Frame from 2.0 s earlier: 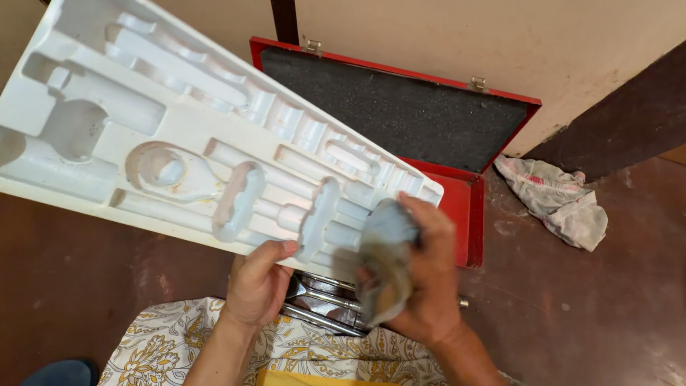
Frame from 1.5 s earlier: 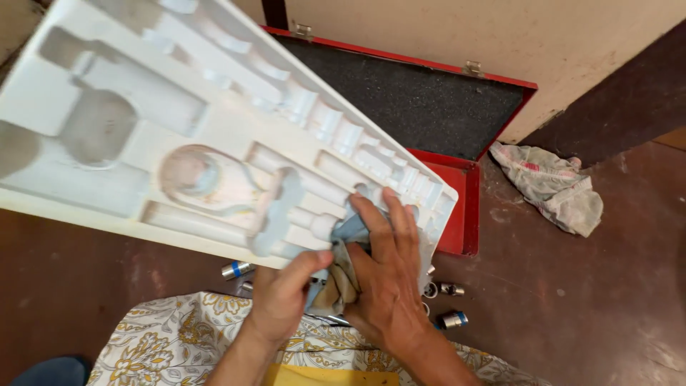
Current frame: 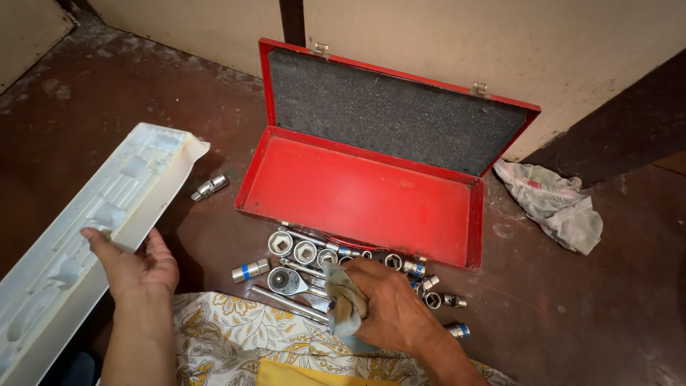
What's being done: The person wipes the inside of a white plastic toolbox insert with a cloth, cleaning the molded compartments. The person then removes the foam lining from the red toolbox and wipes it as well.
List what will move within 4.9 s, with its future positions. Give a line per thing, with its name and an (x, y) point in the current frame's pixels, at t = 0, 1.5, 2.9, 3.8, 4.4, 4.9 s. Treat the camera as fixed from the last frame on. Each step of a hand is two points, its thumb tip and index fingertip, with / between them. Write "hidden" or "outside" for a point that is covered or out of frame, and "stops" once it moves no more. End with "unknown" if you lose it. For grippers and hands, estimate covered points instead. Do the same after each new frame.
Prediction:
white plastic toolbox insert: (91, 249) (105, 231) stops
stained blue cloth: (345, 306) (355, 278) (402, 288) (351, 374) (312, 364) (272, 353)
dark gray foam lining: (391, 113) (391, 113) (385, 207) (327, 302) (324, 309) (350, 283)
left hand: (80, 232)/(112, 220) (347, 270)/(354, 252) (392, 316)/(391, 270) (358, 310)/(383, 307) (324, 276)/(353, 263) (216, 253)/(285, 239)
right hand: (343, 315)/(337, 286) (428, 189)/(444, 178) (403, 332)/(425, 258) (462, 328)/(489, 277) (399, 335)/(371, 305) (511, 334)/(495, 287)

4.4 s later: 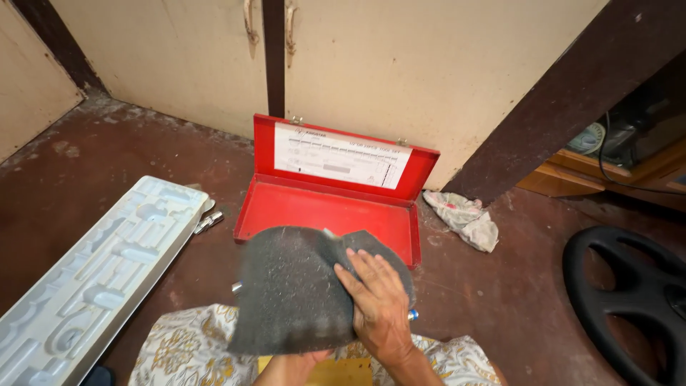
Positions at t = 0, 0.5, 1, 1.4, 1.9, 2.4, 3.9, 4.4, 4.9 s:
stained blue cloth: (305, 335) (278, 323) (290, 236) (213, 218) (166, 228) (240, 262) (327, 255) (369, 267) (407, 252)
dark gray foam lining: (311, 289) (326, 263) (373, 268) (275, 254) (276, 257) (535, 249) (482, 306) stops
left hand: (306, 283)/(326, 273) (237, 257)/(282, 247) (315, 269)/(319, 253) (243, 253)/(264, 236) (201, 244)/(218, 229) (225, 236)/(238, 238) (330, 249)/(343, 249) (258, 237)/(254, 230) (312, 284)/(312, 254)
right hand: (357, 285)/(340, 265) (423, 284)/(409, 255) (314, 347)/(336, 274) (394, 264)/(388, 255) (384, 264)/(381, 257) (547, 317)/(554, 315) (336, 259)/(335, 226) (383, 265)/(379, 257) (431, 252)/(421, 248)

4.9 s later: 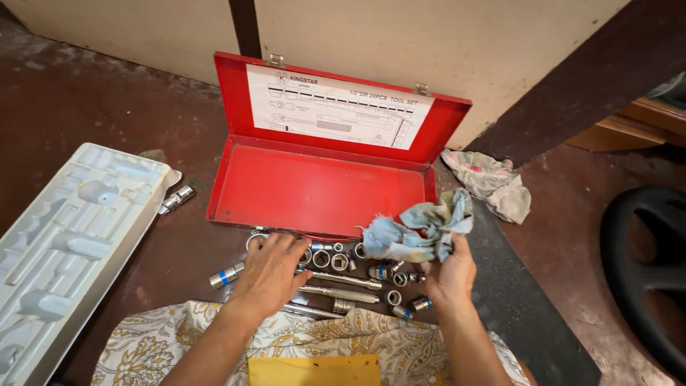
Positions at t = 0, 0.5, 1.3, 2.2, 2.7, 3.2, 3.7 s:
stained blue cloth: (423, 231) (428, 228) (426, 219) (432, 211) (433, 219) (428, 200) (372, 226)
left hand: (308, 274)/(307, 236) (303, 269)/(305, 241) (284, 239)/(281, 229) (222, 223)/(205, 207) (239, 218)/(223, 206) (241, 222)/(223, 214) (217, 212)/(215, 206)
right hand: (454, 231)/(441, 225) (464, 233)/(450, 223) (463, 226)/(448, 211) (452, 219)/(451, 204) (447, 228)/(446, 217) (442, 205)/(442, 191) (384, 230)/(376, 211)

